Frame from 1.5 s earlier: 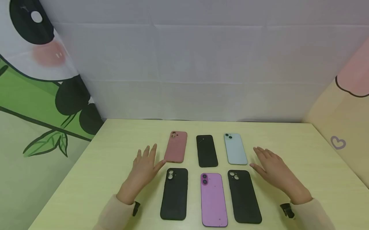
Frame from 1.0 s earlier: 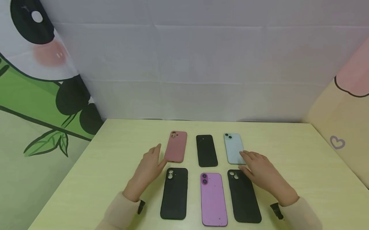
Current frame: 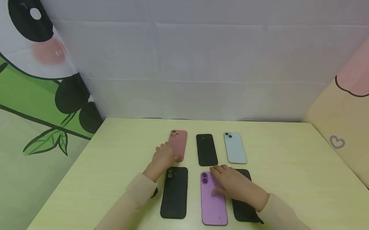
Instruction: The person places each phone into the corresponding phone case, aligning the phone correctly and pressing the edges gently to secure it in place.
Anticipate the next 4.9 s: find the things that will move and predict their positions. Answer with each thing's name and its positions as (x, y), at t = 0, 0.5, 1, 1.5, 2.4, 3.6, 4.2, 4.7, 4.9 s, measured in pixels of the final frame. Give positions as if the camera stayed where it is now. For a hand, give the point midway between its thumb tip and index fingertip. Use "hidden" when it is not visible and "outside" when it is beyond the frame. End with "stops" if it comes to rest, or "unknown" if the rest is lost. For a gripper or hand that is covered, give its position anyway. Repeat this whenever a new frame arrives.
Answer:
purple phone: (214, 198) (214, 198) (214, 198) (215, 200) (214, 200) (215, 195) (215, 193) (217, 186) (219, 181)
left hand: (169, 151) (171, 151) (171, 152) (171, 150) (164, 146) (163, 144) (160, 144) (164, 144) (167, 144)
right hand: (206, 179) (205, 188) (204, 190) (205, 189) (205, 187) (212, 176) (214, 171) (218, 165) (220, 162)

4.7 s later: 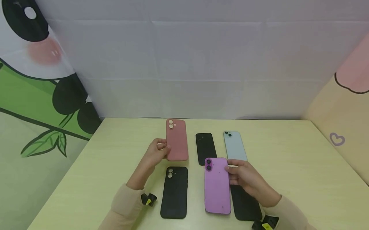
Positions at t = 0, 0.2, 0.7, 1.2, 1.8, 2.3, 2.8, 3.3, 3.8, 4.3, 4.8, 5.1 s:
pink phone case: (177, 140) (181, 139) (186, 142) (194, 148) (202, 156) (205, 158) (206, 158) (208, 161) stops
purple phone: (217, 185) (219, 180) (221, 170) (218, 165) (219, 164) (220, 164) (221, 164) (221, 164) (221, 162) hidden hidden hidden
left hand: (164, 143) (167, 143) (172, 147) (180, 153) (188, 160) (191, 161) (193, 160) (195, 162) stops
right hand: (218, 164) (220, 161) (224, 152) (222, 148) (220, 146) (219, 146) (217, 146) (215, 146) (213, 146) stops

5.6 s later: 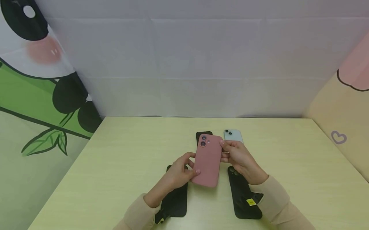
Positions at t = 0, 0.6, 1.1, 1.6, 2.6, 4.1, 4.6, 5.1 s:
left hand: (194, 163) (196, 169) (194, 168) (195, 166) (194, 165) (189, 172) stops
right hand: (213, 143) (216, 141) (216, 142) (218, 141) (220, 138) (217, 143) stops

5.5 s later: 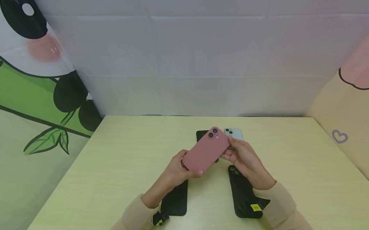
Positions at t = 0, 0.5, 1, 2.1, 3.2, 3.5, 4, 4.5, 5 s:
pink phone case: (206, 152) (209, 153) (204, 151) (196, 145) (186, 141) (183, 142) (182, 145) stops
left hand: (193, 163) (192, 158) (188, 156) (181, 142) (170, 127) (170, 131) (170, 138) (170, 140) (170, 143)
right hand: (219, 136) (220, 137) (212, 135) (200, 154) (189, 151) (186, 151) (182, 158) (184, 161) (184, 162)

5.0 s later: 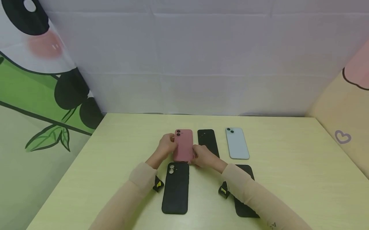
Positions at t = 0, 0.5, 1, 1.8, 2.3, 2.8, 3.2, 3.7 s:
black phone case: (176, 188) (176, 188) (176, 188) (176, 188) (190, 180) (191, 180) (192, 180) (184, 188)
black phone: (208, 142) (208, 142) (208, 142) (208, 142) (237, 128) (236, 128) (236, 129) (217, 148)
left hand: (171, 140) (171, 142) (167, 144) (178, 164) (192, 162) (192, 161) (192, 161) (179, 164)
right hand: (185, 159) (185, 161) (190, 146) (200, 135) (207, 136) (207, 135) (208, 134) (204, 140)

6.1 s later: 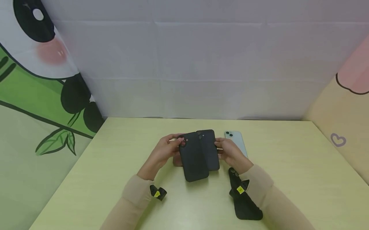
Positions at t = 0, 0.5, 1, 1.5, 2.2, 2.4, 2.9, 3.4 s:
black phone case: (193, 157) (199, 153) (202, 154) (203, 155) (206, 152) (207, 151) (209, 147) (212, 138)
left hand: (178, 138) (184, 134) (187, 135) (187, 136) (189, 135) (191, 134) (194, 130) (200, 143)
right hand: (208, 141) (208, 142) (207, 143) (207, 144) (205, 140) (206, 139) (209, 135) (215, 129)

